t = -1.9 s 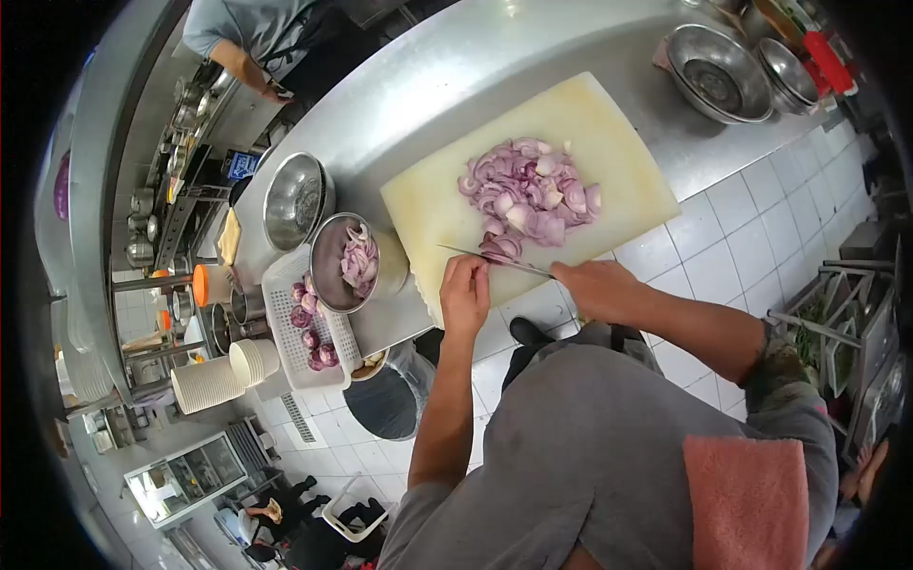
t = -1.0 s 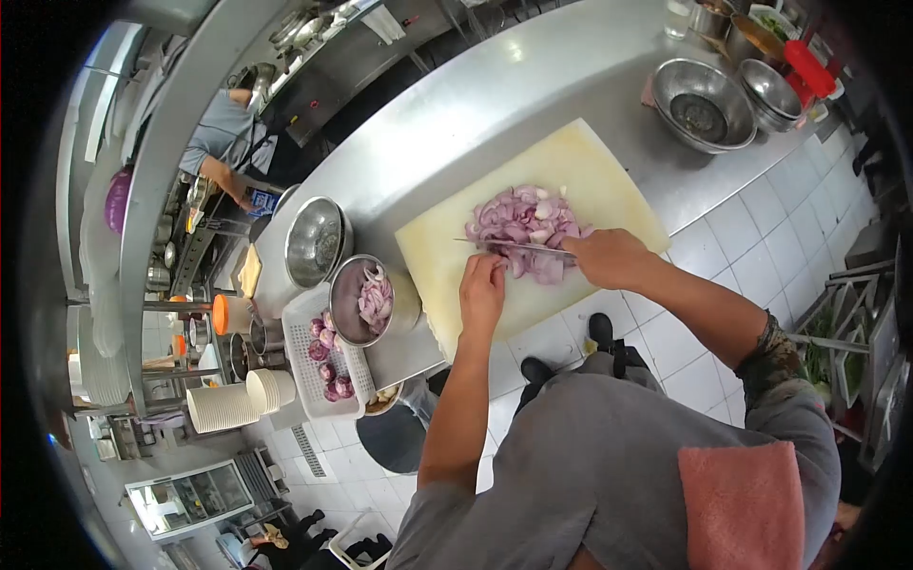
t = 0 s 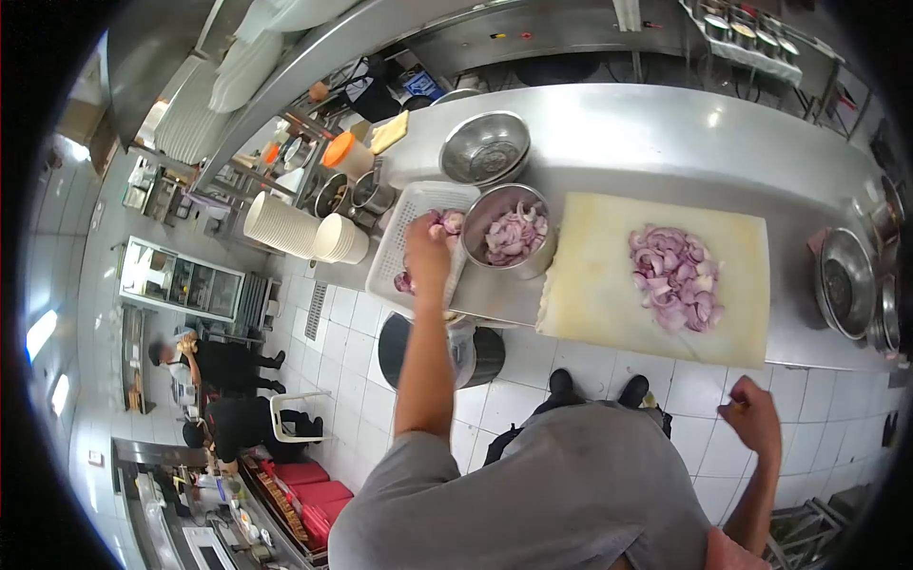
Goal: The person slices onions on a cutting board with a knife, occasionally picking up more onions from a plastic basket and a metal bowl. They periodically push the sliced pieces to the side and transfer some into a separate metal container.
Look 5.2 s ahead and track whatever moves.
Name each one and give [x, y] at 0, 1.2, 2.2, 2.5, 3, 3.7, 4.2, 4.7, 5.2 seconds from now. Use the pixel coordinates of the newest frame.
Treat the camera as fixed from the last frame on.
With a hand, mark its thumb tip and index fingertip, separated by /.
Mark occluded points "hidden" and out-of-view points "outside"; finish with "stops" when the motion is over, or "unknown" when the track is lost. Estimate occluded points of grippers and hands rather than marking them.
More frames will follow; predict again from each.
kitchen knife with orange handle: hidden [660, 330] [656, 316] [653, 342] [647, 334] [642, 330] [645, 342] [637, 335] [654, 321]
left hand: [442, 227]/[434, 216] [612, 301]/[613, 279] [623, 295]/[625, 289] [619, 308]/[624, 304] [618, 314]/[618, 310] [615, 313]/[615, 308] [615, 314]/[615, 309] [616, 315]/[616, 310] [606, 310]/[604, 298]
right hand: [723, 413]/[739, 401] [684, 375]/[688, 363] [671, 351]/[673, 343] [672, 395]/[677, 378] [676, 377]/[674, 363] [673, 382]/[671, 364] [673, 394]/[673, 376] [662, 383]/[663, 370] [683, 366]/[681, 354]

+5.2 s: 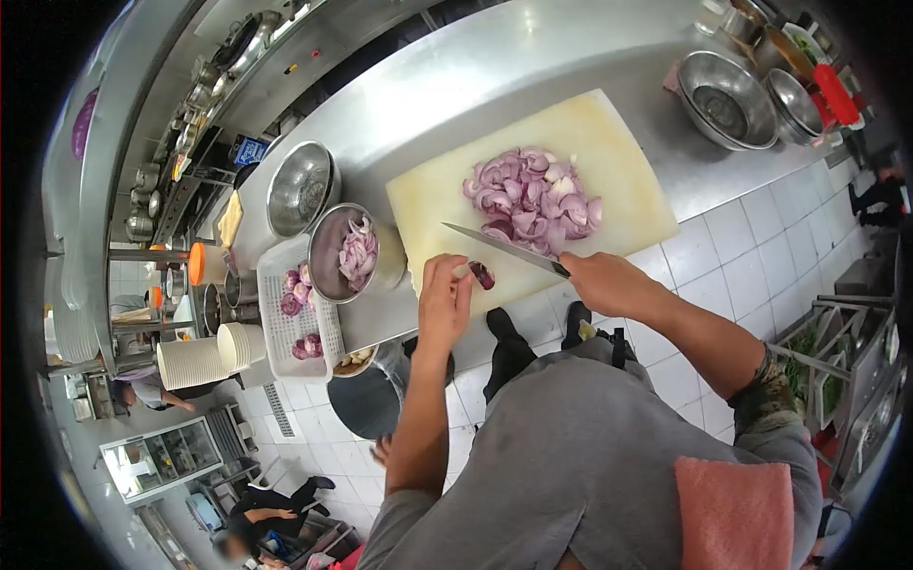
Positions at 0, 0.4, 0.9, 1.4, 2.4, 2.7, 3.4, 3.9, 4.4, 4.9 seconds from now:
kitchen knife with orange handle: [526, 256] [536, 276] [513, 269] [511, 267] [513, 273] [511, 280] [499, 306] [536, 249] [520, 272] [526, 280]
red onion half: [495, 234] [495, 234] [495, 234] [495, 234] [495, 234] [495, 234] [515, 230] [488, 272] stops
left hand: [471, 276]/[462, 265] [484, 272]/[478, 263] [477, 270]/[475, 264] [475, 270]/[473, 264] [472, 273]/[470, 268] [472, 275]/[471, 270] [497, 236]/[509, 218] [480, 284]/[485, 268] [485, 278]/[478, 265] [480, 280]/[475, 273]
right hand: [585, 282]/[576, 271] [594, 302]/[584, 289] [567, 294]/[560, 281] [571, 293]/[563, 281] [575, 302]/[569, 291] [566, 307]/[559, 296] [545, 328]/[534, 310] [590, 275]/[578, 261] [574, 297]/[563, 282] [585, 312]/[577, 296]

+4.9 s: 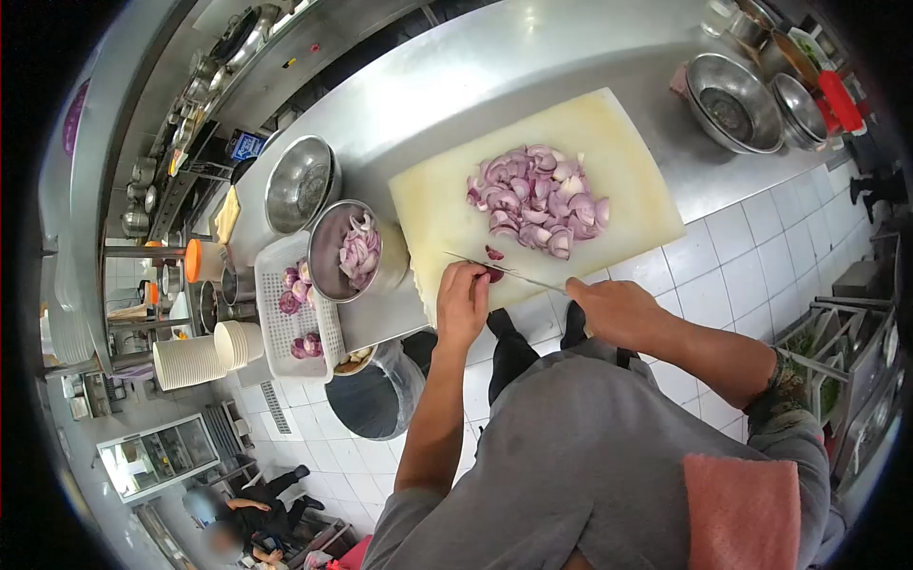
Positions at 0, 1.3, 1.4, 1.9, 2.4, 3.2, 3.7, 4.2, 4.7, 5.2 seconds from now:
kitchen knife with orange handle: [534, 281] [533, 278] [525, 272] [529, 278] [521, 279] [549, 223] [658, 201] [538, 295] [513, 300] [544, 264]
small peeled red onion: hidden hidden hidden hidden hidden hidden hidden hidden [309, 331] [481, 277]
left hand: [486, 280]/[481, 272] [487, 277]/[484, 269] [489, 274]/[486, 266] [483, 275]/[483, 269] [483, 274]/[483, 269] [501, 232]/[503, 223] [565, 218]/[557, 192] [288, 316]/[281, 308] [314, 338]/[302, 321] [491, 287]/[471, 258]
right hand: [593, 314]/[585, 297] [592, 306]/[582, 293] [580, 295]/[571, 282] [592, 308]/[582, 294] [579, 308]/[570, 295] [594, 241]/[582, 230] [703, 205]/[692, 185] [586, 312]/[595, 315] [546, 306]/[558, 308] [586, 295]/[587, 276]

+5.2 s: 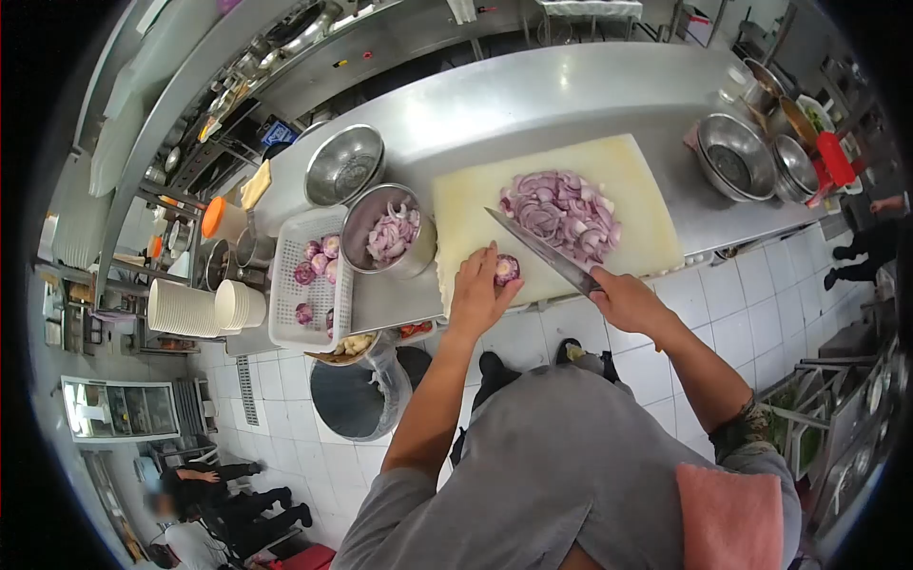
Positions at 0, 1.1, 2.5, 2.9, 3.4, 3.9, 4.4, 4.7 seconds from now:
kitchen knife with orange handle: [562, 265] [563, 275] [554, 285] [554, 282] [553, 267] [555, 283] [538, 276] [537, 276]
small peeled red onion: [505, 269] [517, 266] [523, 277] [522, 276] [506, 277] [511, 271] stops
left hand: [512, 279]/[499, 251] [517, 261]/[510, 254] [514, 273]/[512, 269] [514, 273]/[511, 267] [500, 272]/[491, 271] [505, 274]/[503, 263] stops
right hand: [595, 296]/[597, 281] [609, 309]/[604, 295] [598, 321]/[588, 305] [602, 320]/[593, 308] [592, 296]/[584, 285] [607, 319]/[600, 302] [581, 308]/[575, 291] [582, 308]/[575, 292]

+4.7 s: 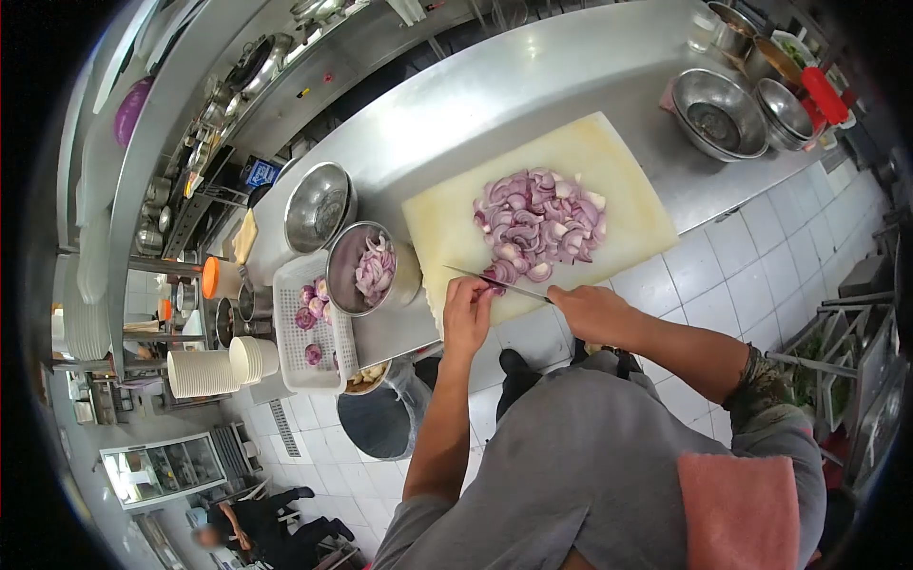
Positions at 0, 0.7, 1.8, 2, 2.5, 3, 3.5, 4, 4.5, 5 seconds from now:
kitchen knife with orange handle: [522, 291] [519, 291] [518, 297] [514, 299] [522, 301] [515, 272] [506, 321] [532, 266] [521, 282] [527, 290]
red onion half: hidden hidden hidden hidden hidden hidden [511, 242] [486, 287] stops
left hand: [488, 292]/[484, 285] [484, 292]/[481, 288] [480, 293]/[477, 290] [480, 293]/[478, 290] [479, 294]/[476, 292] [479, 280]/[479, 274] [508, 262]/[515, 241] [489, 304]/[483, 289] [495, 292]/[489, 281] [492, 292]/[486, 281]
right hand: [574, 316]/[565, 299] [573, 316]/[563, 303] [579, 324]/[570, 313] [567, 325]/[558, 313] [583, 330]/[572, 319] [566, 302]/[556, 287] [542, 339]/[524, 323] [583, 292]/[572, 278] [571, 307]/[562, 293] [580, 316]/[571, 305]

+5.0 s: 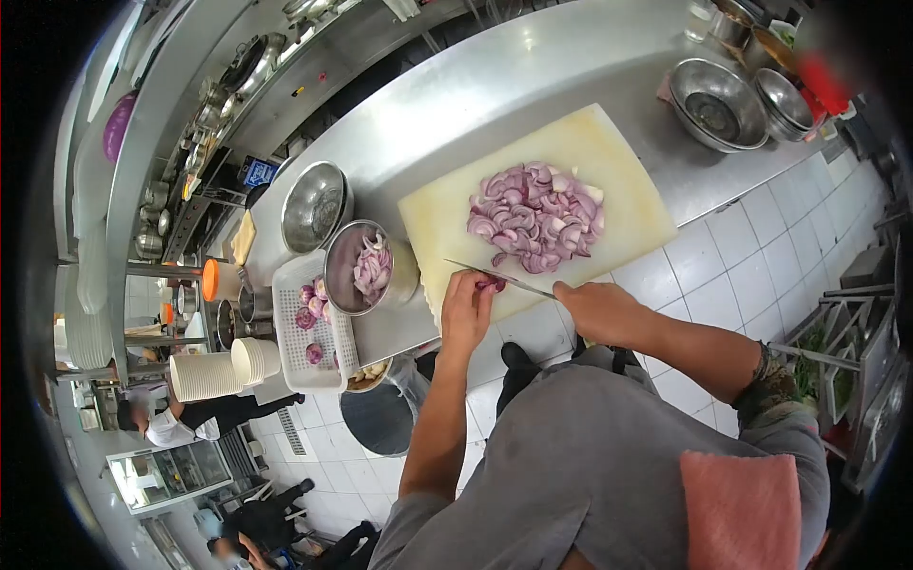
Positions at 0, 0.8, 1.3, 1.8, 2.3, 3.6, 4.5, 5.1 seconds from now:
kitchen knife with orange handle: [525, 286] [522, 265] [517, 276] [524, 286] [511, 277] [503, 274] [533, 230] [613, 203]
pile of sliced red onion: [536, 215] [536, 215] [536, 215] [536, 215] [536, 215] [536, 215] [536, 197] [540, 192]
left hand: [490, 289]/[484, 277] [483, 287]/[477, 280] [496, 284]/[487, 276] [485, 282]/[482, 279] [481, 284]/[480, 280] [479, 285]/[478, 282] [503, 244]/[504, 233] [568, 218]/[562, 196]
right hand: [578, 312]/[570, 300] [574, 291]/[562, 272] [568, 298]/[558, 285] [577, 309]/[567, 296] [563, 299]/[552, 285] [553, 302]/[544, 288] [572, 244]/[566, 236] [638, 213]/[637, 188]

